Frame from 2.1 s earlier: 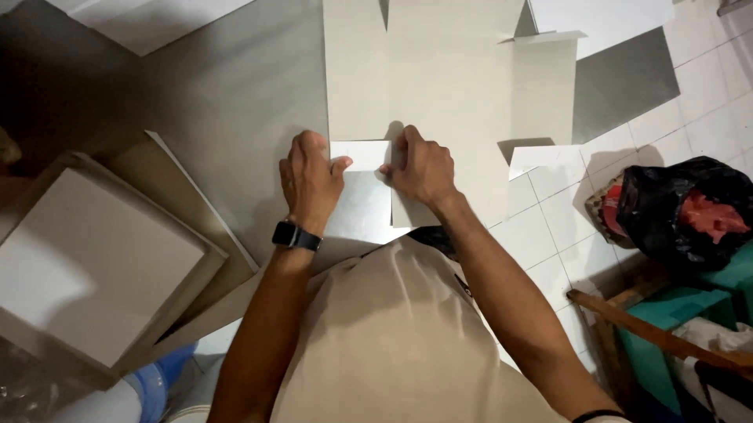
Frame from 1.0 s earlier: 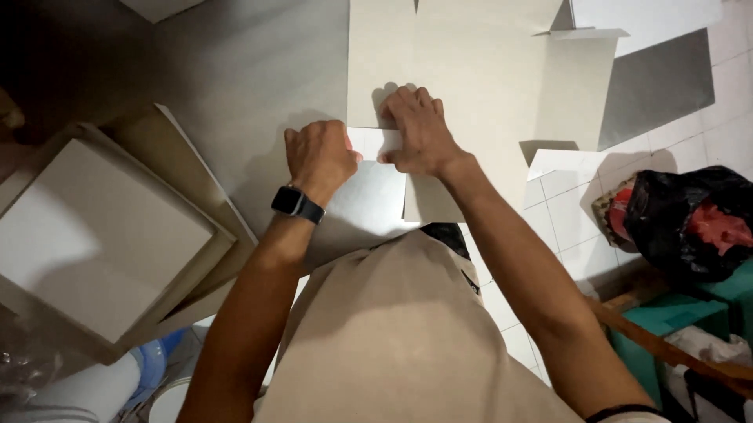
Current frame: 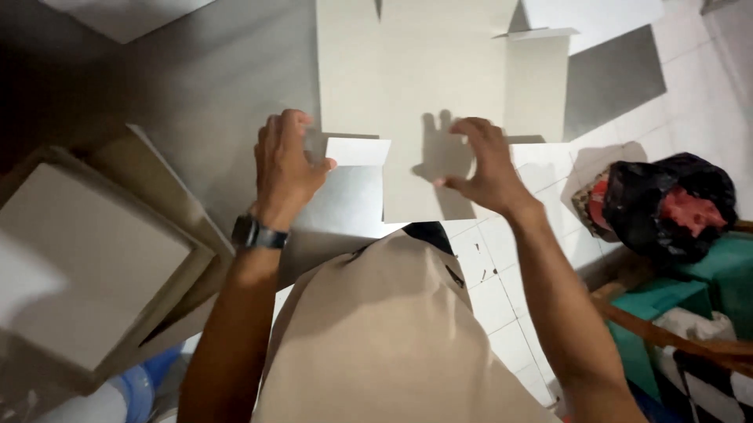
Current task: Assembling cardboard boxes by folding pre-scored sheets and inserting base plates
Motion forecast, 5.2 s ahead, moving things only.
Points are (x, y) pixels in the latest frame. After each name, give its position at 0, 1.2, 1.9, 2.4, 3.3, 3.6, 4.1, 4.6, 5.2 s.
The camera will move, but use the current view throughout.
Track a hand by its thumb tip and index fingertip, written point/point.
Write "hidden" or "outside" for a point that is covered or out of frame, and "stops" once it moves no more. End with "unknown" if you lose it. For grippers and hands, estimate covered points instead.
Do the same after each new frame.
beige and white pre-scored cardboard box sheet: (444, 89) (444, 112) (446, 110) (424, 110) (401, 113) stops
left hand: (328, 164)/(306, 125) (350, 184)/(353, 180) (368, 182)/(378, 182) (372, 181)/(366, 186) (356, 172)/(333, 157) (355, 174)/(342, 174) (366, 184)/(344, 175) (349, 183)/(343, 178) (344, 180)/(340, 176)
right hand: (443, 181)/(448, 128) (461, 219)/(447, 194) (470, 232)/(471, 189) (484, 219)/(473, 190) (453, 183)/(470, 152) (451, 181)/(454, 186) (446, 181)/(450, 185) (446, 180)/(453, 185) (428, 176)/(435, 181)

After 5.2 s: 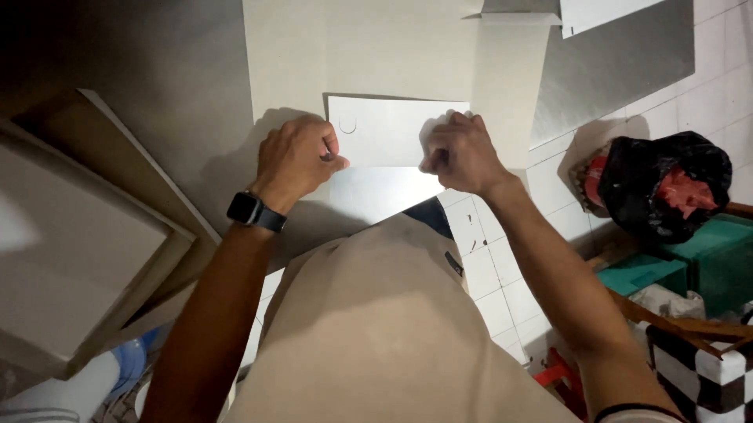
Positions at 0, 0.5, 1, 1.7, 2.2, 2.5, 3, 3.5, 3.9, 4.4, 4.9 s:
beige and white pre-scored cardboard box sheet: (400, 85) (400, 84) (400, 87) (396, 92) (405, 92) (397, 78) (393, 69) stops
left hand: (337, 162)/(333, 158) (331, 160)/(316, 147) (331, 160)/(316, 150) (324, 158)/(312, 149) (328, 163)/(324, 144) (328, 159)/(323, 136) (330, 157)/(325, 149) (330, 157)/(327, 151) (322, 159)/(323, 143) (323, 161)/(321, 136) (327, 159)/(323, 136)
right hand: (429, 158)/(437, 165) (428, 162)/(435, 163) (416, 164)/(425, 164) (334, 167)/(347, 166) (360, 169)/(367, 163) (440, 160)/(450, 158) (472, 142)/(477, 150) (420, 141)/(420, 148) (344, 158)/(346, 161) (413, 148)/(419, 146) (455, 137)/(460, 139)

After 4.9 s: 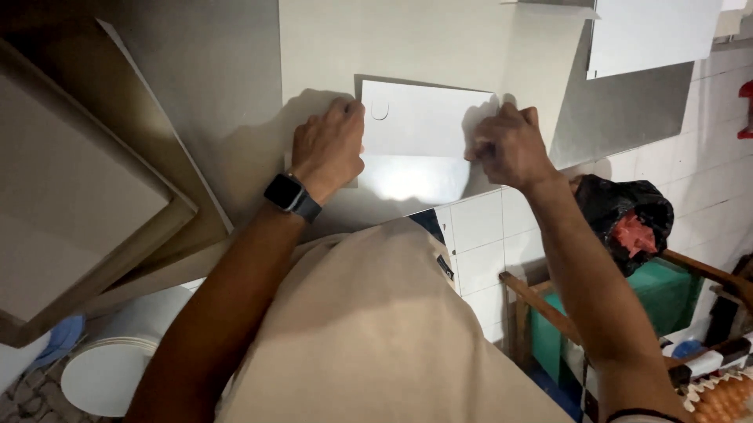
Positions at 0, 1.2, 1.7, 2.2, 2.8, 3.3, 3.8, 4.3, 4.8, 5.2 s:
beige and white pre-scored cardboard box sheet: (432, 72) (442, 70) (454, 84) (454, 84) (463, 92) (417, 80) (480, 104) (481, 99) (397, 103) (390, 98)
left hand: (354, 148)/(354, 124) (357, 145)/(355, 143) unknown
right hand: (477, 150)/(482, 153) (517, 155)/(530, 156) unknown

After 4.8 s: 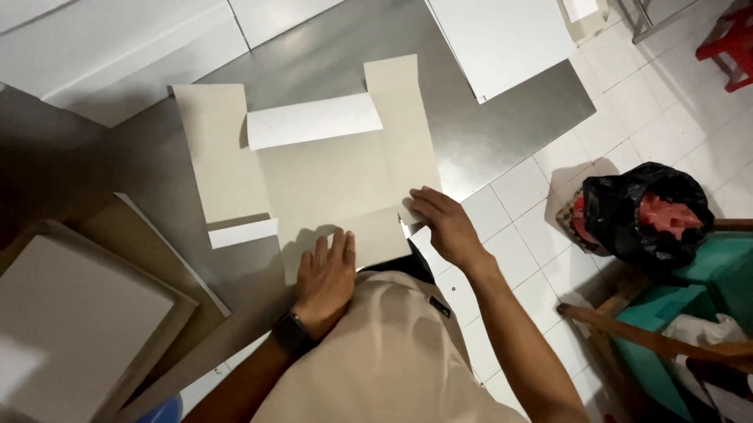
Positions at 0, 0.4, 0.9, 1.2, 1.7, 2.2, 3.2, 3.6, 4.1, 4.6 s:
beige and white pre-scored cardboard box sheet: (327, 176) (321, 175) (315, 170) (316, 169) (315, 167) (315, 170) (311, 173) (312, 181) (310, 176) (307, 175)
left hand: (355, 269)/(349, 237) (381, 237)/(376, 217) (394, 203)/(383, 196) (392, 199)/(378, 178) (393, 199)/(377, 177) (394, 199)/(382, 187) (354, 210)/(346, 206) (248, 244)/(237, 225) (238, 256)/(244, 263) (289, 236)/(264, 221)
right hand: (423, 215)/(411, 206) (419, 212)/(403, 199) (411, 196)/(403, 181) (409, 197)/(406, 166) (416, 201)/(409, 161) (395, 202)/(394, 163) (448, 220)/(456, 199) (375, 267)/(371, 247) (332, 249)/(312, 233) (309, 227)/(317, 212)

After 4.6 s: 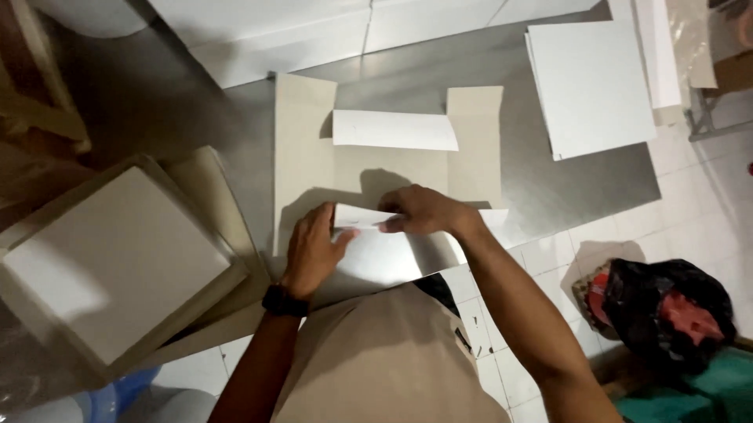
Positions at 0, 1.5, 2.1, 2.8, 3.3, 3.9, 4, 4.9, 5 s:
left hand: (355, 235)/(336, 214) (361, 219)/(337, 201) (365, 222)/(339, 203) (354, 220)/(330, 189) (377, 244)/(374, 239) (382, 285)/(380, 264) (376, 277)/(385, 267) (377, 278)/(401, 274) (378, 280)/(393, 281)
right hand: (381, 232)/(387, 219) (439, 232)/(451, 205) (377, 232)/(385, 209) (486, 231)/(500, 215) (512, 246)/(512, 237) (495, 251)/(493, 244) (497, 249)/(493, 243) (502, 234)/(498, 226) (497, 238)/(501, 229)

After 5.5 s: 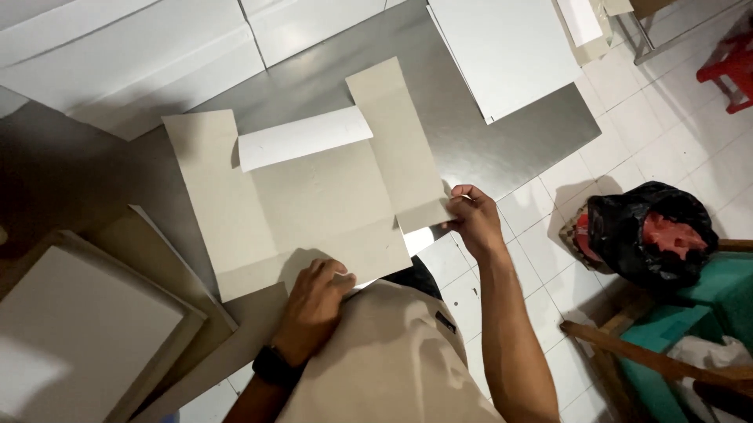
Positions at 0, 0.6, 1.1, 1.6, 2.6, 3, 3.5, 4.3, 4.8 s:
beige and white pre-scored cardboard box sheet: (320, 192) (305, 187) (300, 186) (298, 185) (294, 180) (295, 181) (292, 182) (287, 186) (286, 188)
left hand: (346, 284)/(352, 287) (376, 248)/(371, 214) (370, 208)/(368, 218) (366, 214)/(369, 212) (364, 200)/(364, 202) (362, 204)/(362, 208) (353, 211)/(352, 218) (355, 213)/(352, 224) (354, 212)/(359, 201)
right hand: (449, 205)/(453, 194) (408, 212)/(411, 205) (401, 226)/(410, 197) (379, 207)/(379, 199) (374, 244)/(384, 232) (377, 239)/(385, 222) (377, 233)/(386, 217) (376, 229)/(382, 211) (376, 223)/(380, 207)

